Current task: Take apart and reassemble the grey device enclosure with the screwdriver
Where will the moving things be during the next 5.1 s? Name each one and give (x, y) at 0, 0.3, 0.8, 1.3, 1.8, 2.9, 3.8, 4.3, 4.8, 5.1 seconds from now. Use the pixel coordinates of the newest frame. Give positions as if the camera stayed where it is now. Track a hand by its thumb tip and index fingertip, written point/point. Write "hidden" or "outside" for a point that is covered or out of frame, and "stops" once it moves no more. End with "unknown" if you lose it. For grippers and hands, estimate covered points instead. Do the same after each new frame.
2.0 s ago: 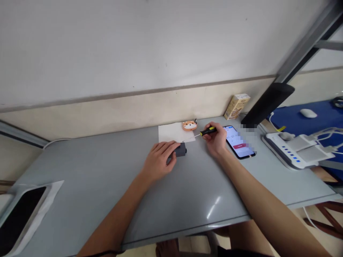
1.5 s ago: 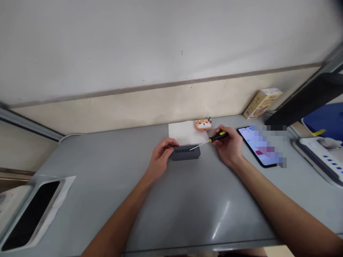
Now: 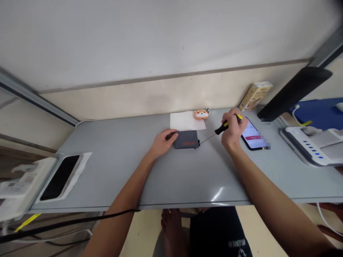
black and yellow screwdriver: (222, 128) (216, 136) (199, 141) (196, 143) (204, 144) (213, 138) (218, 128) (218, 128) (210, 131) (215, 134)
grey device enclosure body: (186, 141) (186, 144) (186, 144) (186, 144) (186, 144) (186, 144) (186, 141) (186, 147) (181, 150) (181, 150)
grey enclosure cover: (186, 138) (186, 142) (186, 142) (186, 142) (186, 142) (186, 142) (186, 139) (186, 146) (181, 148) (181, 148)
left hand: (177, 134)/(179, 133) (173, 134)/(175, 131) (168, 142)/(171, 140) (169, 143)/(171, 141) (169, 146)/(172, 141) (167, 147)/(172, 146) (182, 139)/(180, 131) (181, 141)/(187, 133) (177, 141)/(186, 134) (176, 139)/(186, 137)
right hand: (225, 114)/(225, 125) (209, 130)/(216, 139) (190, 138)/(195, 144) (189, 139)/(195, 146) (197, 139)/(201, 148) (217, 127)/(217, 136) (227, 119)/(221, 125) (227, 118)/(222, 124) (215, 121)/(212, 129) (220, 123)/(218, 131)

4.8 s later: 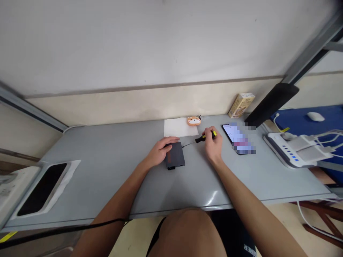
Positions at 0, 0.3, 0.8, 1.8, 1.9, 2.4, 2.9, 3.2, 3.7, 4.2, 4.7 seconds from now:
black and yellow screwdriver: (203, 138) (206, 140) (203, 145) (203, 144) (202, 145) (201, 146) (201, 144) (202, 144) (208, 140) (210, 140) (203, 143)
left hand: (171, 147)/(180, 140) (170, 145)/(180, 143) (171, 145)/(180, 145) (181, 155)/(187, 155) (181, 154)/(187, 155) (181, 154)/(188, 155) (181, 152)/(186, 154) (180, 152)/(186, 155) (187, 159)/(189, 155) (186, 155)/(186, 156) (185, 153)/(186, 155)
right hand: (207, 129)/(204, 136) (211, 130)/(209, 138) (204, 134)/(203, 142) (204, 134)/(204, 142) (204, 134)/(204, 142) (202, 135)/(202, 143) (202, 134)/(203, 142) (204, 134)/(204, 141) (212, 130)/(211, 137) (215, 129)/(212, 136) (205, 132)/(204, 140)

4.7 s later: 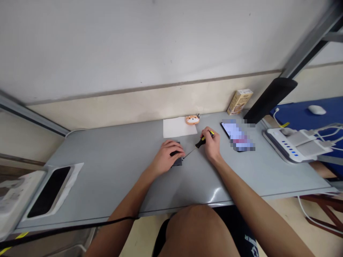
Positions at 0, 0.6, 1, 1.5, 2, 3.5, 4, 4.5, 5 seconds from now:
black and yellow screwdriver: (202, 142) (207, 138) (205, 138) (208, 136) (210, 134) (206, 127) (204, 130) (196, 136) (201, 131)
grey device enclosure body: (176, 157) (176, 158) (177, 157) (174, 156) (172, 156) (182, 149) stops
grey enclosure cover: (176, 156) (176, 157) (177, 156) (175, 156) (172, 154) (181, 146) (183, 145) (184, 139) (186, 137)
left hand: (184, 153)/(185, 155) (184, 154)/(185, 155) (186, 156)/(186, 155) (181, 147)/(181, 148) (172, 129)/(171, 130) (178, 159)/(180, 140) (182, 157)/(181, 137) (180, 161)/(181, 137) (179, 157)/(181, 140)
right hand: (203, 131)/(202, 139) (211, 128)/(209, 135) (209, 128)/(207, 135) (213, 126)/(210, 132) (216, 125)/(215, 131) (206, 114)/(204, 126) (206, 121)/(201, 133) (192, 127)/(191, 139) (204, 119)/(199, 132)

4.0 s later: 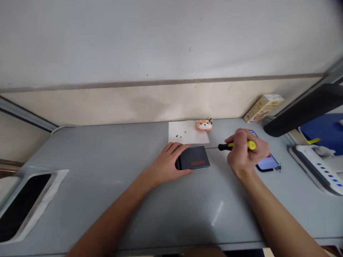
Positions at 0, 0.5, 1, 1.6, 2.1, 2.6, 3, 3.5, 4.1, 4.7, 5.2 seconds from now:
black and yellow screwdriver: (230, 146) (216, 151) (222, 144) (226, 142) (217, 146) (217, 147) (217, 147) (208, 140) (205, 132) (210, 133) (210, 134)
grey enclosure cover: (194, 157) (204, 157) (210, 159) stops
left hand: (191, 171)/(192, 146) (189, 176)/(192, 146) (188, 171)/(192, 150) (184, 168)/(191, 155) (189, 168)/(195, 151) (189, 169)/(194, 159) (189, 169)/(194, 160) stops
right hand: (236, 134)/(224, 149) (212, 139)/(209, 154) (228, 130)/(219, 145) (233, 128)/(223, 143) (221, 134)/(213, 148) (218, 135)/(212, 150) (218, 135)/(211, 149) (211, 134)/(210, 131) (209, 122)/(208, 128) (219, 119)/(213, 129) (220, 120)/(215, 127)

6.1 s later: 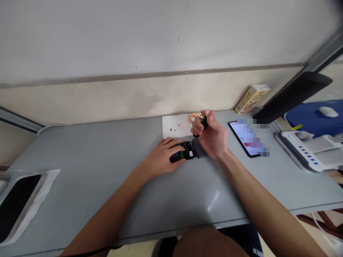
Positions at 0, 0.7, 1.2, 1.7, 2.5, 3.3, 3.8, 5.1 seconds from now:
right hand: (211, 108)/(206, 120) (209, 109)/(204, 118) (208, 110)/(203, 118) (207, 110)/(203, 118) (209, 110)/(201, 125) stops

